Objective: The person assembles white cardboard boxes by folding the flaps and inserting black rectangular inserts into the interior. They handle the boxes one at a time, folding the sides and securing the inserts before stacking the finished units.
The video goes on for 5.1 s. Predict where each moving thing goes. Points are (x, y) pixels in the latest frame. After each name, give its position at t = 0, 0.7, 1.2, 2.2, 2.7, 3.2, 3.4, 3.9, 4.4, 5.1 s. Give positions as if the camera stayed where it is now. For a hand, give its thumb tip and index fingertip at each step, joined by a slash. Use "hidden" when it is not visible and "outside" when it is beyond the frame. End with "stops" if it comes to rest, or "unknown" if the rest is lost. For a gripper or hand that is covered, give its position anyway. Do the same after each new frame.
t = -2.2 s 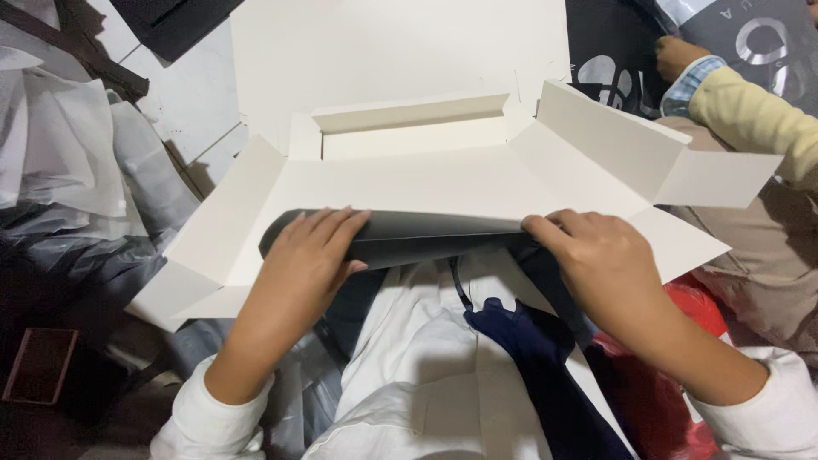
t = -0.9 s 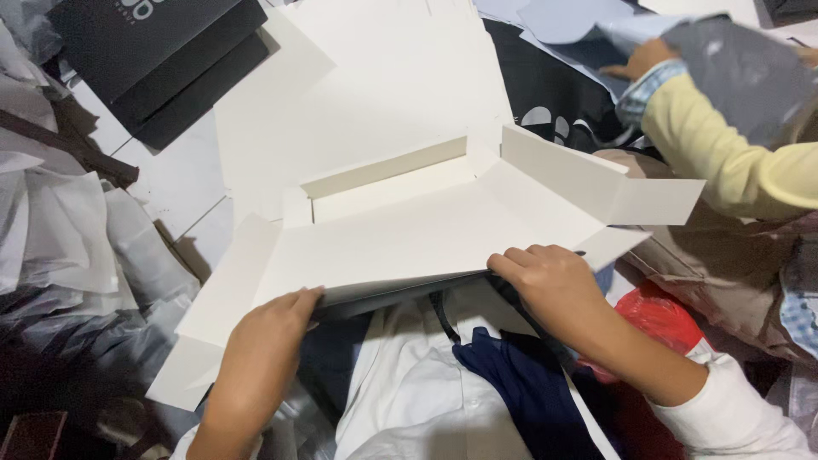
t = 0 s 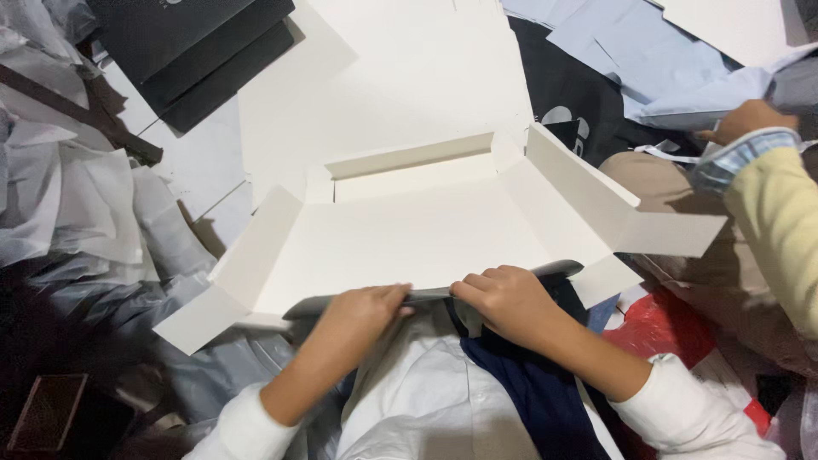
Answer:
black and white folding cardboard box: (415, 236) (418, 222) (417, 226) (417, 239) (420, 242) (416, 244) (417, 245) (416, 245) (402, 248) (404, 251)
left hand: (408, 311)/(404, 291) (430, 340)/(425, 284) (420, 329)/(421, 288) (380, 319)/(386, 312) (350, 338)/(349, 320) (340, 341)/(345, 315) (313, 338)/(320, 322) (354, 346)/(343, 291) (402, 347)/(406, 336) (409, 352)/(419, 335)
right hand: (472, 306)/(458, 289) (450, 304)/(448, 282) (436, 293)/(438, 286) (459, 321)/(441, 309) (457, 323)/(440, 311) (458, 323)/(438, 309) (461, 330)/(441, 314) (456, 334)/(439, 320) (481, 341)/(461, 311) (502, 340)/(489, 327)

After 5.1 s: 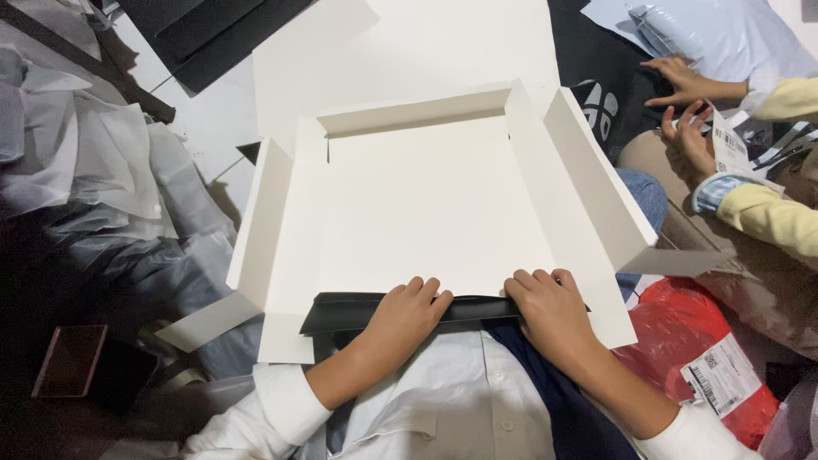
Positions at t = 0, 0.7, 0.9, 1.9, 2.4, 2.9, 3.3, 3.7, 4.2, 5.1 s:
black and white folding cardboard box: (426, 217) (425, 221) (429, 222) (428, 214) (428, 215) (442, 219) (432, 216) (440, 194) (426, 69) (435, 75)
left hand: (428, 315)/(438, 300) (425, 319)/(440, 300) (424, 318)/(437, 301) (423, 389)/(430, 353) (277, 260)/(285, 236) (294, 294)/(333, 271) (286, 343)/(332, 311) (285, 320)/(317, 295) (279, 158)/(303, 144) (342, 131)/(326, 117)
right hand: (522, 306)/(509, 294) (562, 306)/(541, 285) (558, 305)/(544, 297) (593, 202)/(620, 181) (589, 222)/(607, 200) (563, 248)/(568, 236) (604, 297)/(545, 270) (604, 268)/(568, 261) (592, 114)/(548, 113) (527, 105)/(531, 94)

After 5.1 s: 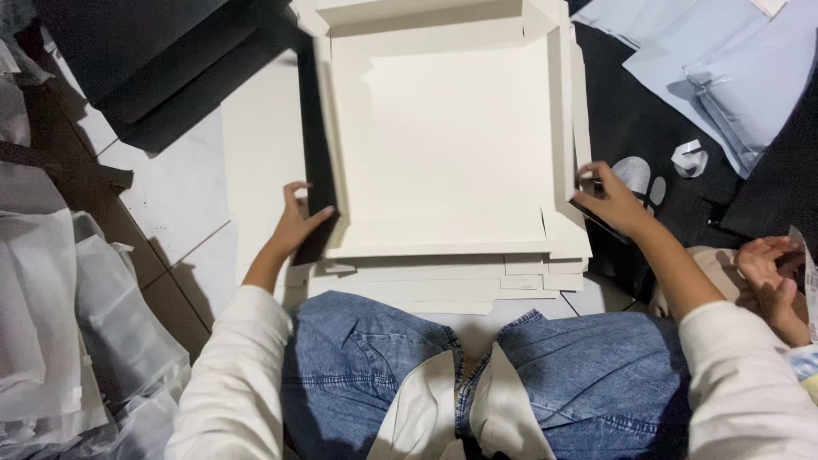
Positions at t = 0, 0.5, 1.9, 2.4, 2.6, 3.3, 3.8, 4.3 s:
black and white folding cardboard box: (454, 143) (445, 132) (422, 149) (423, 150) (419, 154) (427, 147) (420, 154) (424, 170)
left hand: (329, 210)/(309, 187) (323, 211)/(344, 189) (305, 234)/(311, 238) (357, 239)/(347, 235) (360, 243)/(351, 239) (399, 261)/(358, 221) (369, 239)/(361, 223) (376, 239)/(370, 215)
right hand: (571, 196)/(579, 175) (595, 196)/(555, 179) (595, 235)/(559, 219) (536, 213)/(536, 200) (517, 221)/(503, 210) (582, 210)/(553, 197) (512, 211)/(511, 206) (507, 221)/(501, 210)

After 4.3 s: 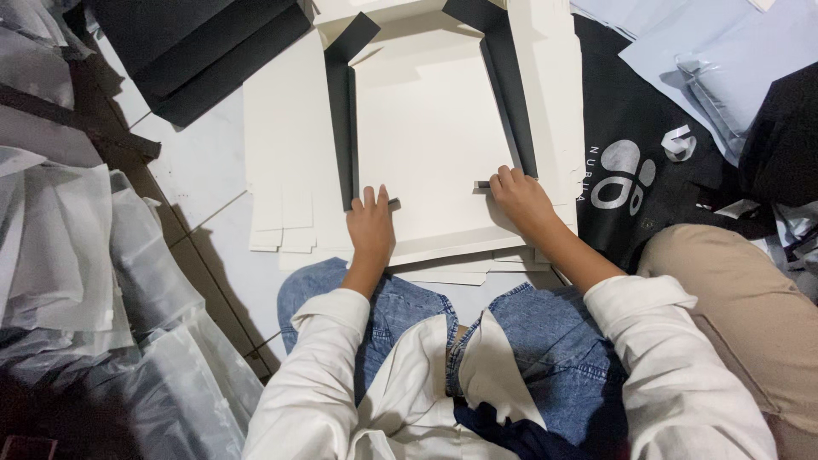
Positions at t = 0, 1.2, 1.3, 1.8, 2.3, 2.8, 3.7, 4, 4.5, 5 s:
black and white folding cardboard box: (431, 143) (436, 159) (432, 159) (432, 153) (461, 150) (475, 145) (469, 156) (467, 169) (459, 162) (456, 169)
left hand: (385, 209)/(380, 186) (389, 227)/(385, 228) (390, 228)/(385, 231) (415, 267)/(411, 229) (382, 232)/(402, 207) (390, 236)/(401, 202) (386, 234)/(387, 211) (393, 243)/(385, 229) (397, 248)/(382, 233) (371, 235)/(371, 240)
right hand: (507, 192)/(502, 181) (488, 214)/(500, 221) (485, 216)/(499, 218) (479, 207)/(482, 209) (483, 248)/(493, 253) (418, 214)/(419, 219) (503, 250)/(519, 246) (496, 232)/(507, 235) (517, 250)/(511, 243) (519, 251)/(517, 245)

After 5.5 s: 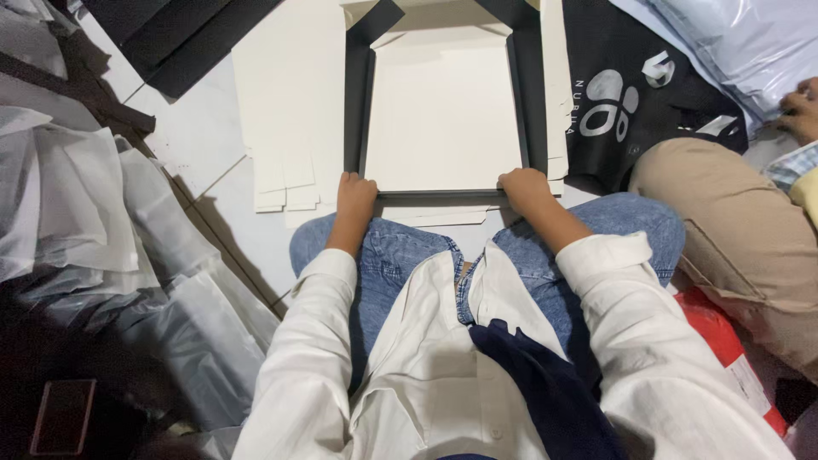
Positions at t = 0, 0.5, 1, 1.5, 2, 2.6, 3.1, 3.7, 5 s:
black and white folding cardboard box: (442, 118) (439, 119) (437, 110) (443, 103) (434, 119) (438, 129) (441, 139) (438, 124) (448, 130)
left hand: (368, 189)/(369, 194) (435, 280)/(415, 250) (439, 221)/(437, 220) (386, 98)/(375, 78) (351, 62)/(346, 32) (350, 72)/(361, 71) (350, 71)/(361, 70) (351, 65)/(356, 62) (330, 54)/(357, 54)
right hand: (511, 188)/(504, 187) (511, 191)/(502, 191) (481, 195)/(481, 176) (501, 28)/outside outside outside/(492, 1) (515, 16)/(498, 14) (499, 35)/(502, 30) (537, 21)/(527, 16)

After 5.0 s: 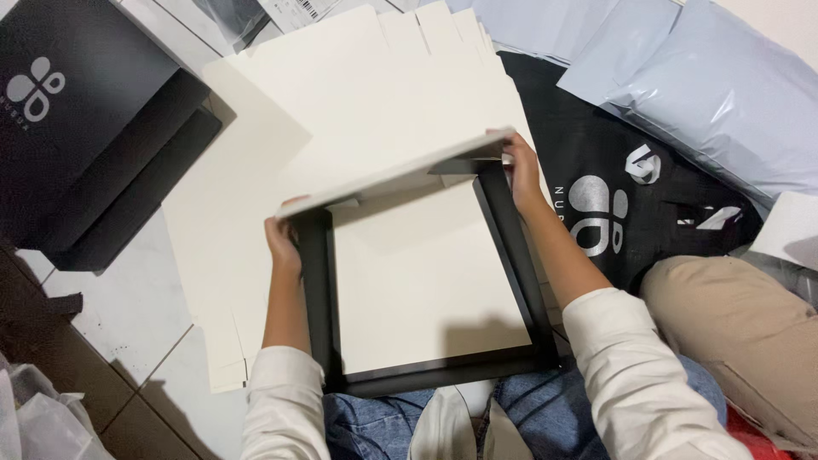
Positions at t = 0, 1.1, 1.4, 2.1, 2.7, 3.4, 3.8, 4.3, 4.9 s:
black and white folding cardboard box: (428, 275) (427, 299) (424, 297) (425, 295) (414, 289) (424, 297) (420, 290) stops
left hand: (273, 211)/(305, 198) (336, 257)/(326, 222) (335, 251)/(319, 222) (361, 248)/(341, 211) (350, 247)/(336, 210) (361, 250)/(351, 208) (358, 245)/(354, 202) stops
right hand: (506, 144)/(493, 136) (481, 215)/(487, 188) (476, 216)/(480, 189) (478, 210)/(486, 181) (413, 307)/(398, 286) (369, 256)/(370, 253) (448, 252)/(456, 216) (433, 241)/(450, 233) (457, 231)/(473, 231)

